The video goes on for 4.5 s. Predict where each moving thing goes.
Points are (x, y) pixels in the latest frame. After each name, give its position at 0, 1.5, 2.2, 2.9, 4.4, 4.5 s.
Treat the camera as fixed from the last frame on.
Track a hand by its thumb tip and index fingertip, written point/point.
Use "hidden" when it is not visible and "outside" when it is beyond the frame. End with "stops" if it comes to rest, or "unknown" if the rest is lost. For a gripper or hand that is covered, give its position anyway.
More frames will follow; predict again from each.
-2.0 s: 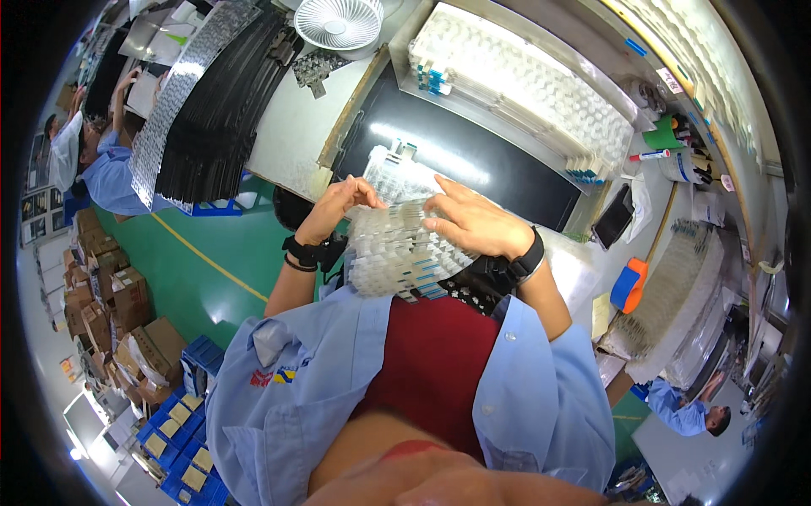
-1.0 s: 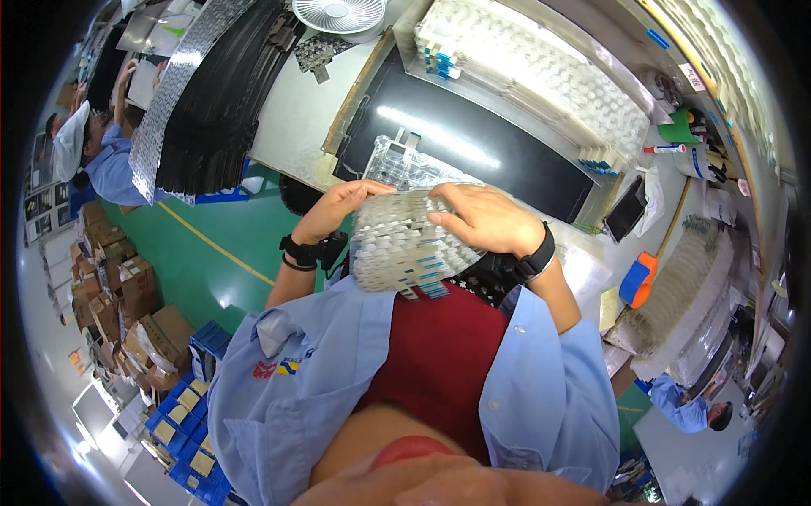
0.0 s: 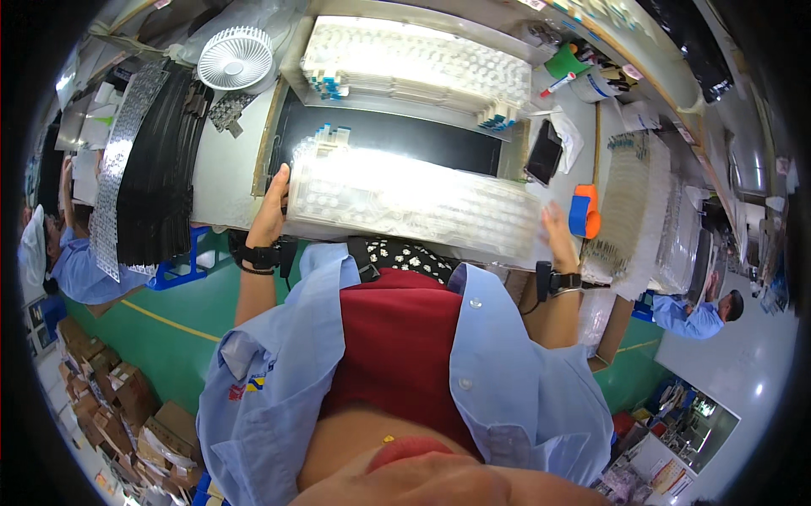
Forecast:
stack of translucent keyboard membranes: (412, 202) (414, 189) (417, 159) (402, 163) stops
clear keyboard membrane sheet with white dots: hidden hidden hidden (416, 154) (424, 135) (428, 133)
left hand: (283, 167)/(302, 169) (304, 170)/(305, 153) (301, 145)/(295, 127) (294, 146)/(281, 132) (280, 130)/(280, 117) (283, 129)/(282, 115)

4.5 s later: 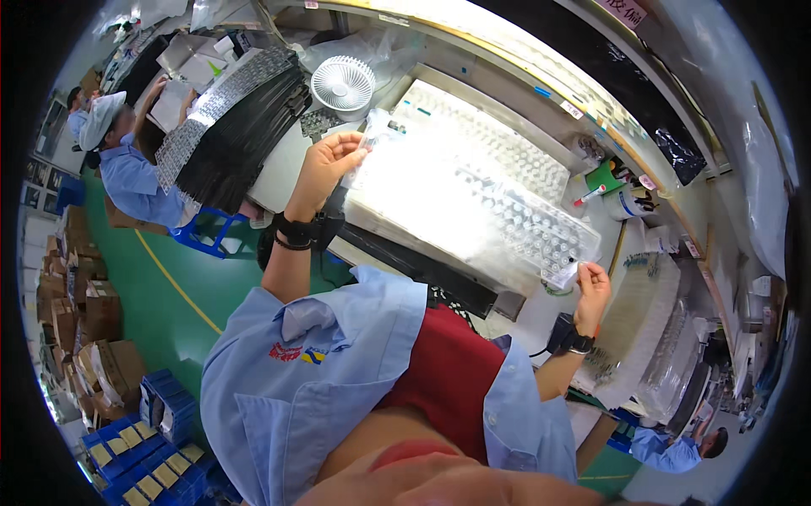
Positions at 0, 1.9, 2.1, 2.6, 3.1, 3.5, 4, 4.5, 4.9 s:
clear keyboard membrane sheet with white dots: (469, 200) (452, 214) (452, 213) (448, 211) (454, 218) stops
left hand: (363, 151)/(365, 141) (370, 174)/(372, 154) (377, 181)/(376, 154) (374, 183)/(372, 156) (368, 181)/(365, 155) (370, 180)/(365, 153) (365, 180)/(361, 153) (358, 174)/(355, 150) (359, 176)/(357, 152)
right hand: (582, 267)/(583, 263) (531, 235)/(534, 216) (454, 221)/(449, 197) (444, 222)/(437, 203) (441, 278)/(445, 274) (415, 232)/(435, 199) (438, 277)/(443, 272) (473, 263)/(482, 262) (457, 237)/(474, 211)

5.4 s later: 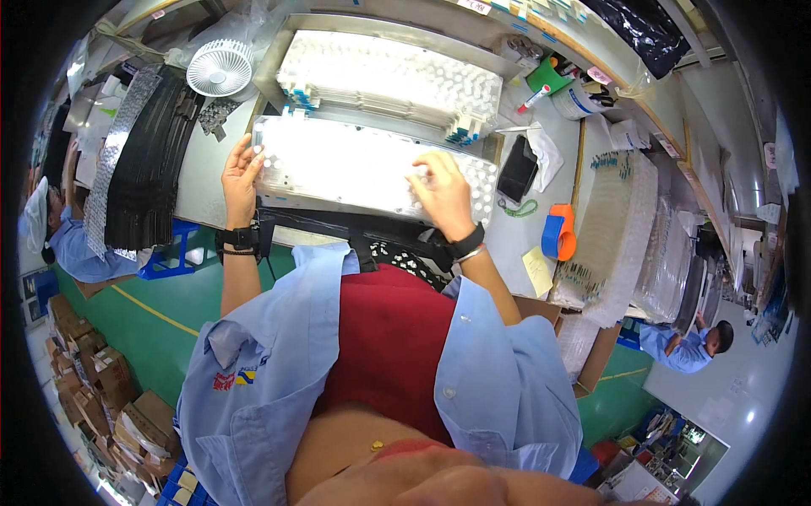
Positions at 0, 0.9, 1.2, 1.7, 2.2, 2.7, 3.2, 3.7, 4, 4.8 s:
clear keyboard membrane sheet with white dots: (374, 164) (372, 164) (373, 158) (382, 165) (384, 128) (385, 127) (397, 132) (407, 137) (409, 141) (392, 138)
left hand: (260, 157)/(250, 135) (269, 152)/(265, 133) (265, 149)/(271, 139) (270, 157)/(274, 142) (239, 132)/(243, 114) (239, 135)/(244, 113) (254, 144)/(267, 130) (243, 125)/(274, 125) (264, 137)/(275, 132) (246, 139)/(248, 125)
right hand: (408, 179)/(413, 164) (468, 202)/(466, 198) (495, 200)/(499, 191) (500, 194)/(497, 189) (529, 166)/(525, 155) (535, 161)/(530, 150) (554, 168)/(551, 158) (562, 173)/(558, 162) (560, 178)/(557, 165) (533, 173)/(532, 161)

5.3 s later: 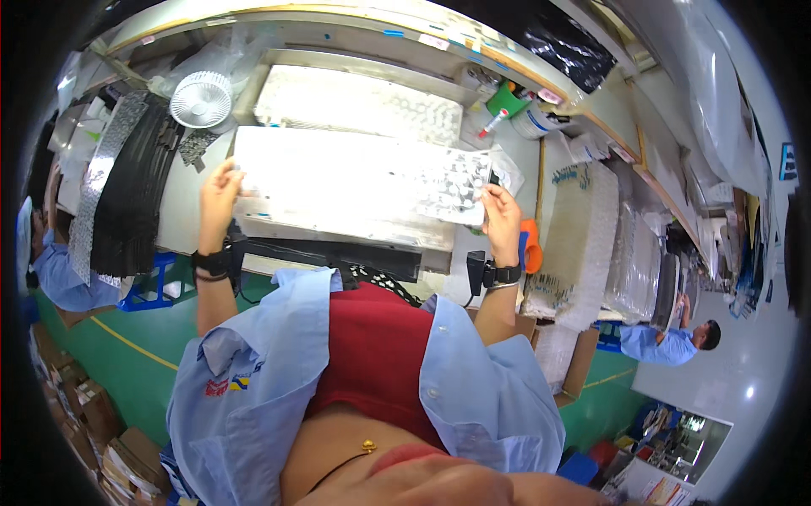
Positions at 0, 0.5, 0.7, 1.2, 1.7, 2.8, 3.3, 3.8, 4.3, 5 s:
clear keyboard membrane sheet with white dots: (361, 172) (362, 104) stops
clear keyboard membrane sheet with white dots: hidden (348, 200) (348, 200) (348, 200) (351, 200) (341, 178) (354, 178) (344, 195) (358, 198) (346, 189)
left hand: (235, 168)/(233, 156) (297, 135)/(298, 103) (297, 134)/(300, 101) (314, 207)/(306, 183) (244, 177)/(236, 169) (206, 168)/(202, 159) (228, 174)/(225, 160) (252, 186)/(246, 175) (255, 183)/(251, 172) (251, 184)/(253, 178)
right hand: (485, 191)/(480, 187) (456, 121)/(460, 115) (441, 133)/(445, 119) (379, 220)/(389, 189) (457, 225)/(464, 207) (482, 197)/(483, 181) (493, 202)/(496, 186) (382, 199)/(381, 170) (351, 195)/(359, 165) (470, 212)/(469, 206)

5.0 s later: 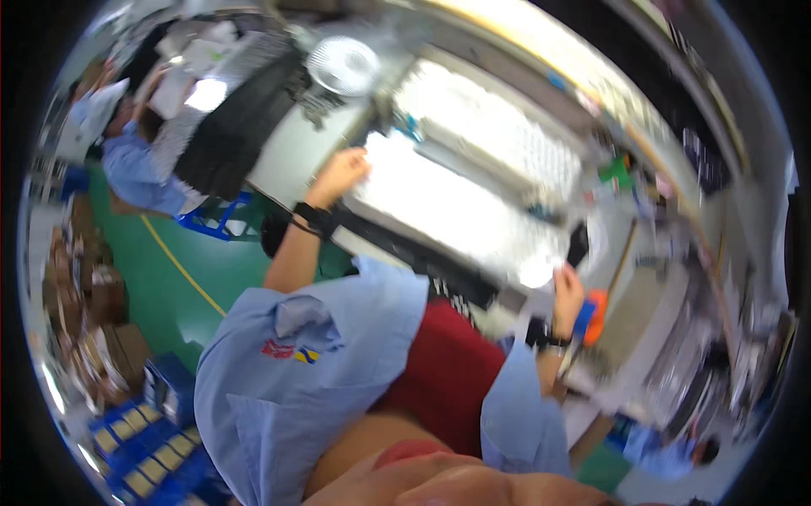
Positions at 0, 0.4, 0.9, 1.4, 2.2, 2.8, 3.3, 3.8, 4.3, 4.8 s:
clear keyboard membrane sheet with white dots: (459, 209) (457, 199) (442, 185) (441, 186) (451, 220) (455, 231) (459, 229) (455, 230) (453, 225) (456, 221)
left hand: (372, 166)/(375, 162) (396, 158)/(391, 147) (398, 154)/(391, 154) (392, 148)/(396, 153) (381, 176)/(385, 179) (367, 172)/(367, 162) (362, 169)/(365, 161) (360, 178)/(365, 171) (356, 182)/(361, 176) (376, 177)/(378, 177)
right hand: (557, 274)/(558, 268) (542, 212)/(531, 215) (478, 220)/(469, 227) (436, 260)/(430, 271) (448, 258)/(435, 263) (542, 291)/(546, 281) (540, 287)/(546, 280) (543, 298)/(553, 284) (537, 290)/(542, 282) (550, 283)/(554, 275)

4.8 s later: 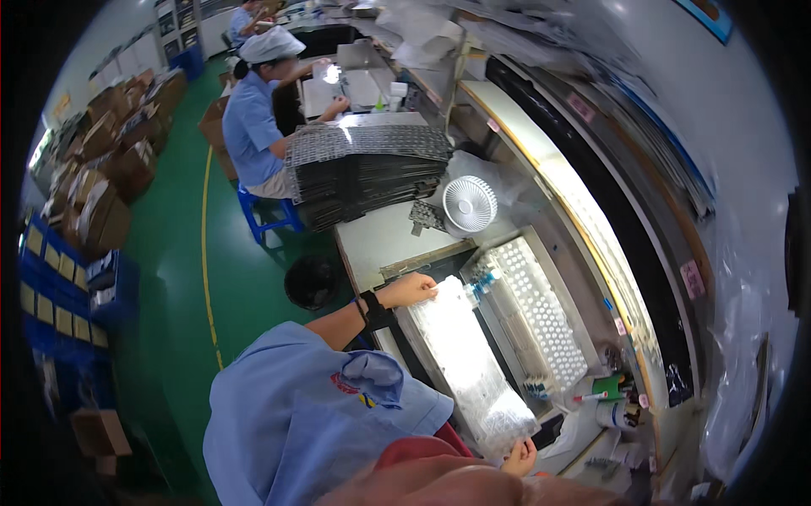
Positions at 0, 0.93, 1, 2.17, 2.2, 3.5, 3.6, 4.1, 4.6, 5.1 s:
clear keyboard membrane sheet with white dots: (471, 361) (513, 355) (523, 353) (526, 357) (527, 357) (507, 356) (507, 357) (515, 381) (510, 293) (538, 308)
left hand: (435, 293)/(434, 293) (463, 277)/(470, 260) (468, 277)/(476, 261) (459, 265)/(465, 264) (457, 262)/(463, 262) (427, 246)/(434, 245) (428, 247)/(435, 247) (463, 376)/(503, 342) (457, 219)/(470, 200) (500, 259)/(497, 261)
right hand: (519, 441)/(524, 437) (552, 462)/(555, 457) (556, 465)/(558, 462) (581, 455)/(586, 451) (580, 454)/(585, 450) (555, 447)/(562, 440) (555, 447)/(562, 441) (532, 426)/(537, 425) (513, 415)/(559, 386) (572, 376)/(574, 373)

